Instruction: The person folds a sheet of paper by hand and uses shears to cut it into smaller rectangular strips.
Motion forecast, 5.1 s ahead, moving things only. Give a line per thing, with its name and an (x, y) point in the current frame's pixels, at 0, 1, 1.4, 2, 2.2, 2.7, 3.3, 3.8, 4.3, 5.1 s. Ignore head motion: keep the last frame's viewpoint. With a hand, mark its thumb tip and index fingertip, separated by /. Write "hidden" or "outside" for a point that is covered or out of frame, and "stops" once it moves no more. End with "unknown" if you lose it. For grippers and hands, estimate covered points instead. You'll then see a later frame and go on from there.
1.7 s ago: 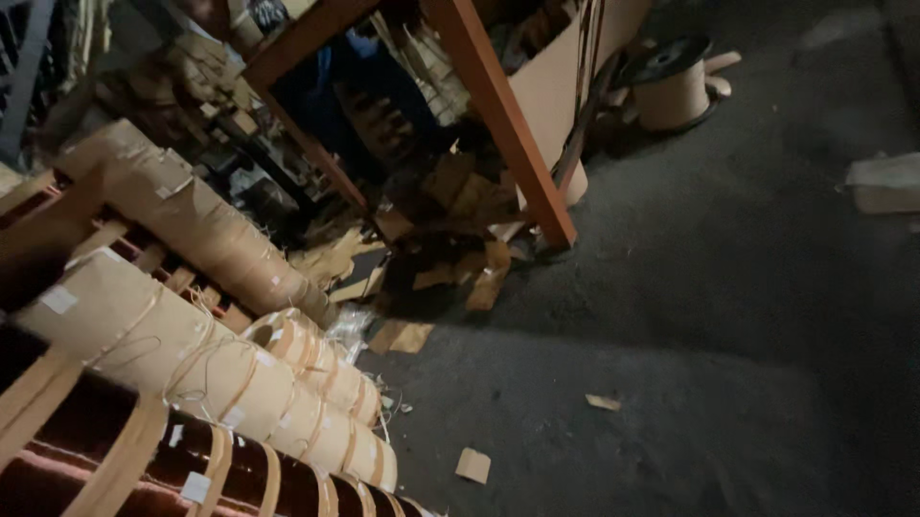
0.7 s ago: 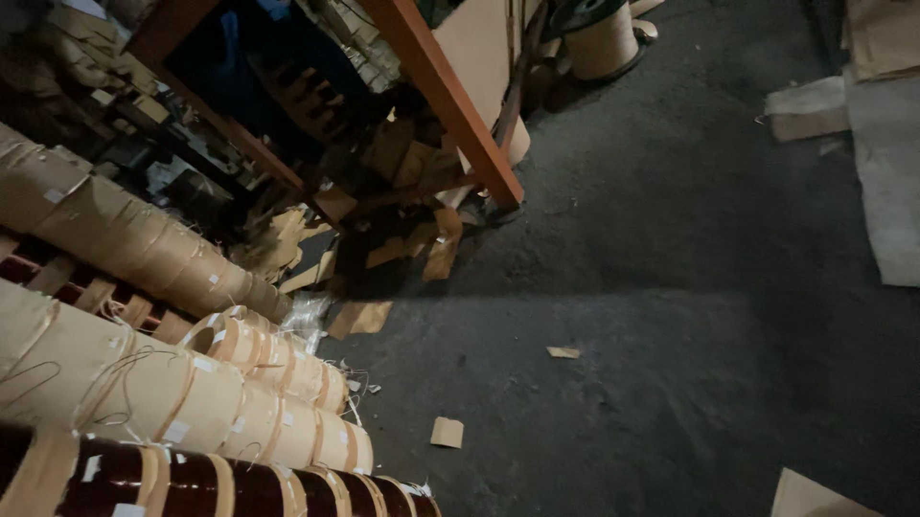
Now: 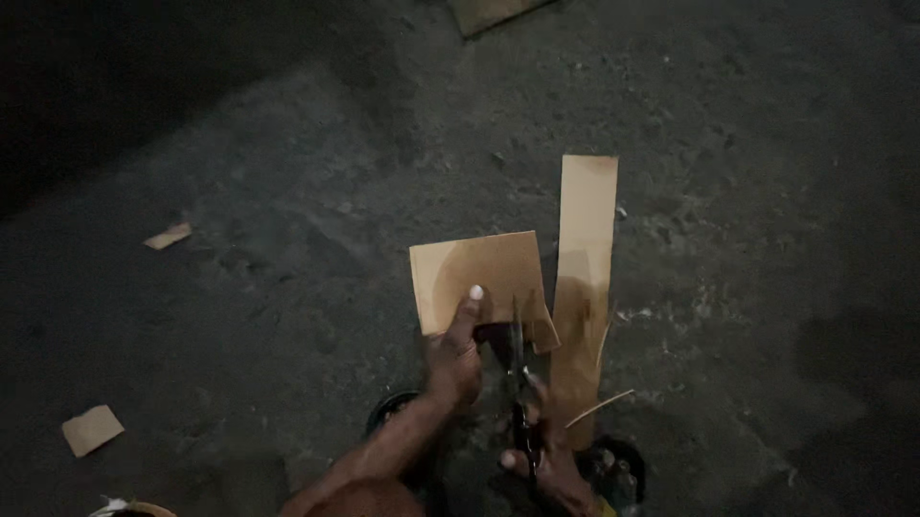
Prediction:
large black-handled shears: (519, 376) (532, 374) (536, 374) (532, 377) (532, 373) (540, 360) (547, 348) (605, 306) (519, 378) (525, 373)
folded brown paper sheet: (477, 281) (495, 290) (499, 290) (498, 294) (493, 297) (504, 310) (501, 321) (515, 327) (491, 278) (504, 284)
left hand: (471, 291)/(480, 287) (495, 300)/(493, 300) (496, 302)/(500, 299) (497, 305)/(502, 303) (495, 312)/(495, 316) (504, 323)/(507, 323) (509, 330)/(509, 333) (495, 332)/(505, 344) (476, 287)/(487, 303) (487, 294)/(495, 318)
right hand: (501, 447)/(529, 378) (504, 443)/(544, 370) (503, 442)/(543, 371) (502, 438)/(537, 380) (505, 439)/(537, 379) (506, 424)/(544, 369) (513, 406)/(545, 355) (561, 362)/(605, 319) (499, 460)/(534, 383) (495, 446)/(537, 376)

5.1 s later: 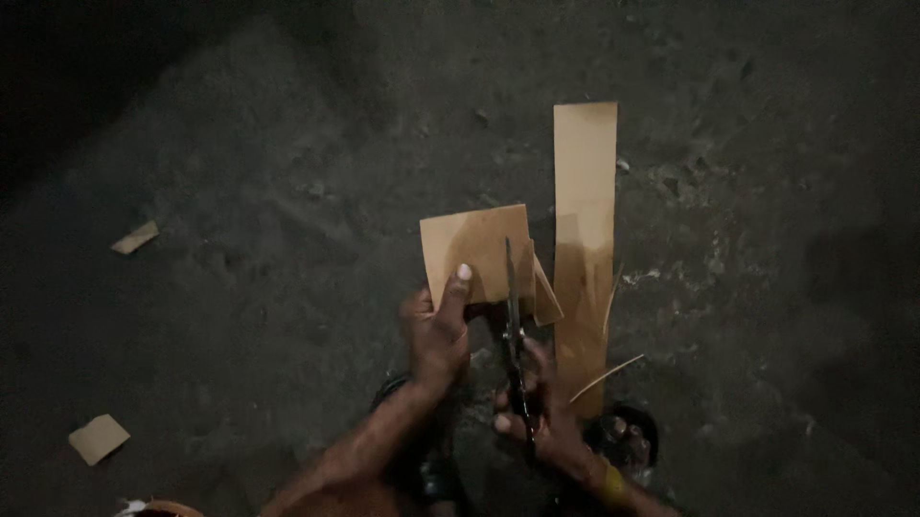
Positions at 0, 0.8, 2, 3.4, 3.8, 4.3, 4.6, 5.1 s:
large black-handled shears: (515, 342) (514, 341) (521, 314) (510, 357) (513, 359) (515, 359) (516, 359) (519, 349)
folded brown paper sheet: (476, 257) (484, 262) (484, 298) (476, 276) (477, 280) (479, 281) (481, 283) (484, 306)
left hand: (459, 272)/(474, 294) (467, 274)/(480, 299) (475, 311)/(483, 325) (460, 273)/(471, 290) (461, 276)/(471, 297) (464, 279)/(474, 292) (465, 277)/(477, 298) (480, 297)/(489, 308)
right hand: (494, 421)/(528, 343) (490, 412)/(522, 343) (493, 388)/(522, 322) (496, 444)/(519, 358) (499, 446)/(521, 356) (500, 436)/(519, 360) (503, 434)/(524, 367) (501, 422)/(525, 354)

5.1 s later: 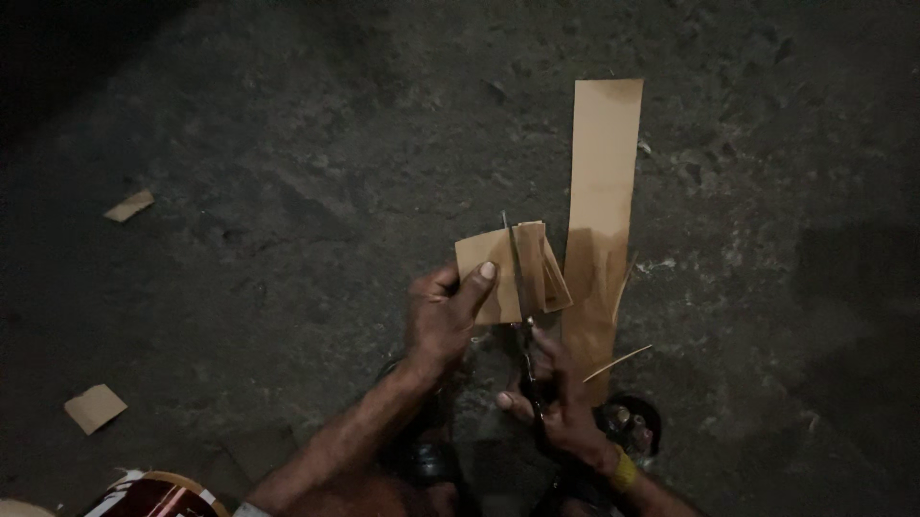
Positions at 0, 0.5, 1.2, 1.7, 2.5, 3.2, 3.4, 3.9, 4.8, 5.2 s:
large black-handled shears: (525, 325) (523, 312) (524, 352) (523, 340) (522, 338) (519, 330) (516, 328) (514, 326) (497, 222) (608, 231)
folded brown paper sheet: (492, 277) (491, 296) (476, 239) (499, 253) (502, 253) (497, 283) (494, 286) (497, 313) (302, 278) (302, 278)
left hand: (488, 267)/(496, 280) (491, 282)/(498, 296) (463, 244)/(469, 240) (486, 255)/(484, 243) (488, 255)/(486, 248) (493, 275)/(495, 274) (495, 283)/(495, 281) (499, 308)/(499, 304) (492, 312)/(457, 254) (473, 317)/(447, 252)
right hand: (501, 397)/(530, 330) (502, 387)/(529, 320) (514, 437)/(532, 350) (505, 427)/(530, 335) (502, 414)/(528, 335) (499, 404)/(524, 336) (499, 399)/(524, 334) (495, 396)/(519, 332) (498, 284)/(517, 238) (565, 298)/(602, 244)

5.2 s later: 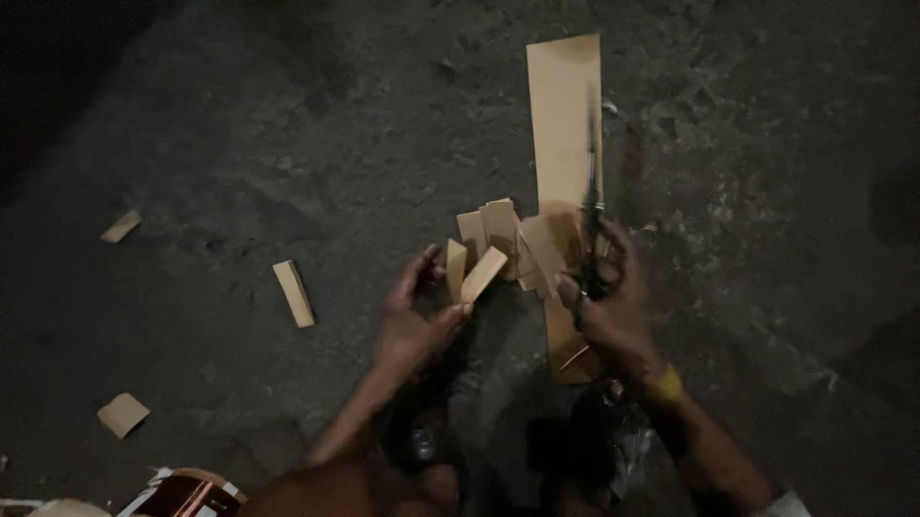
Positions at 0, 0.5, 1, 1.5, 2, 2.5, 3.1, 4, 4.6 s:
large black-handled shears: (592, 213) (628, 238) (589, 253) (575, 262) (633, 256) (637, 246) (649, 266) (619, 276) (577, 281)
small bunch of brown paper strips: (471, 276) (523, 307) (546, 304) (546, 316) (532, 316) (559, 338) (552, 333) (549, 351) (523, 297)
small stack of brown paper strips: (546, 250) (580, 260) stops
left hand: (467, 312)/(435, 249) (505, 314)/(525, 299) (522, 307)/(555, 306) (518, 315)/(537, 328) (522, 323)/(541, 316) (530, 348)/(557, 320) (539, 344)/(554, 330) (564, 350)/(579, 338) (530, 289)/(543, 282)
right hand: (555, 285)/(588, 226) (580, 313)/(628, 257) (551, 339)/(601, 273) (546, 343)/(592, 274) (575, 342)/(620, 275) (586, 318)/(606, 282) (583, 335)/(616, 287) (583, 333)/(585, 306) (548, 358)/(576, 301)

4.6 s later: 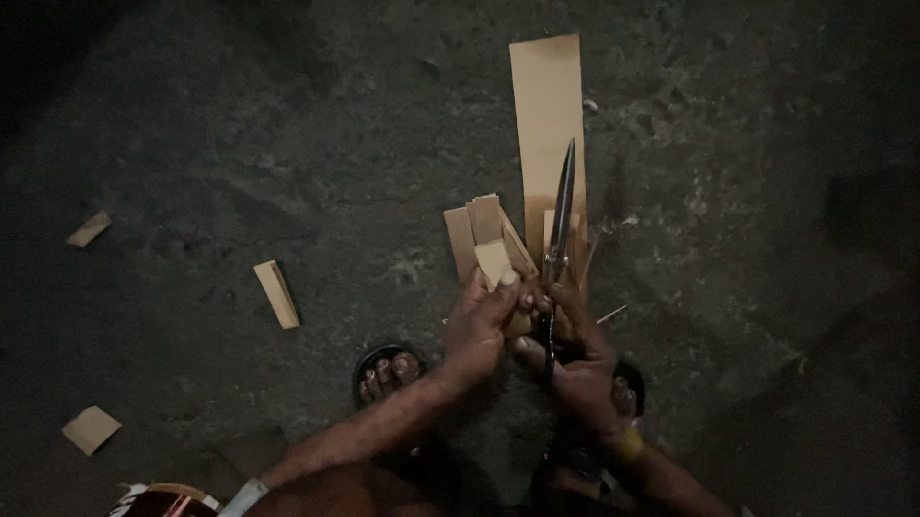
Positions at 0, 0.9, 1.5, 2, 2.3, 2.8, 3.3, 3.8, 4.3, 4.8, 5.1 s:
large black-handled shears: (555, 264) (558, 272) (556, 242) (535, 326) (511, 324) (507, 320) (510, 321) (505, 318) (501, 311) (504, 253) (489, 263)
small bunch of brown paper strips: (502, 283) (509, 297) (508, 291) (416, 245) (429, 249) (425, 248) (428, 254) (432, 265) (435, 260) (475, 314) (477, 299)
left hand: (508, 274)/(521, 267) (506, 290)/(506, 255) (511, 314)/(514, 297) (429, 258)/(432, 252) (441, 263)/(442, 256) (440, 265)/(442, 252) (442, 269)/(444, 253) (444, 275)/(449, 266) (455, 276)/(455, 265) (486, 361)/(492, 296) (483, 310)/(484, 301)
right hand: (529, 343)/(554, 284) (538, 340)/(551, 282) (539, 321)/(554, 267) (539, 408)/(550, 328) (511, 423)/(523, 324) (506, 423)/(514, 319) (520, 393)/(517, 322) (507, 393)/(509, 326) (503, 383)/(512, 315) (508, 323)/(496, 300) (522, 329)/(499, 334)

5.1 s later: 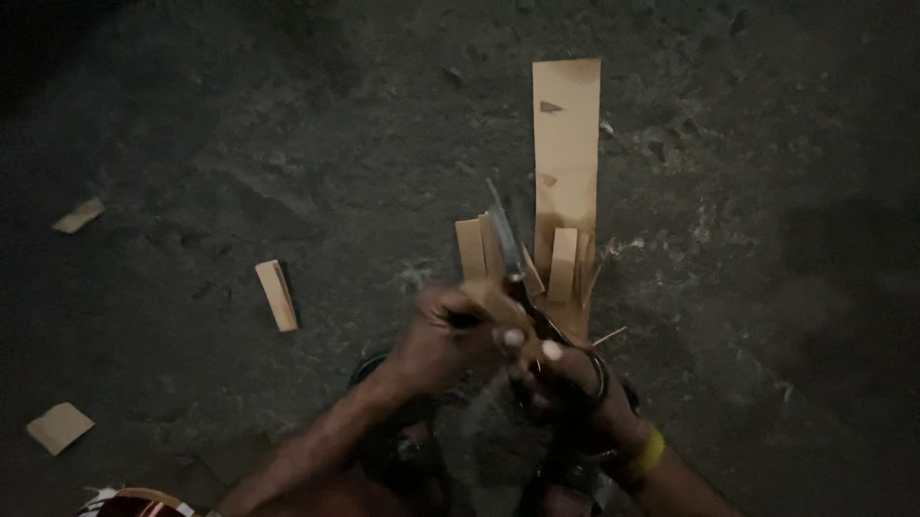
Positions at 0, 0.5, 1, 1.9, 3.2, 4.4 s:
large black-handled shears: (519, 287) (526, 345) (527, 340) (525, 345) (630, 268) (642, 264)
small bunch of brown paper strips: (505, 319) (469, 250) (478, 255) (488, 276) (555, 361) (545, 336)
left hand: (512, 331)/(514, 322) (485, 270)/(485, 266) (492, 275)/(494, 268) (500, 293)/(501, 280) (520, 382)/(547, 378) (551, 356)/(533, 328)
right hand: (544, 357)/(514, 359) (524, 440)/(537, 352) (513, 433)/(528, 341) (510, 420)/(512, 376) (576, 338)/(604, 279) (575, 330)/(606, 281)

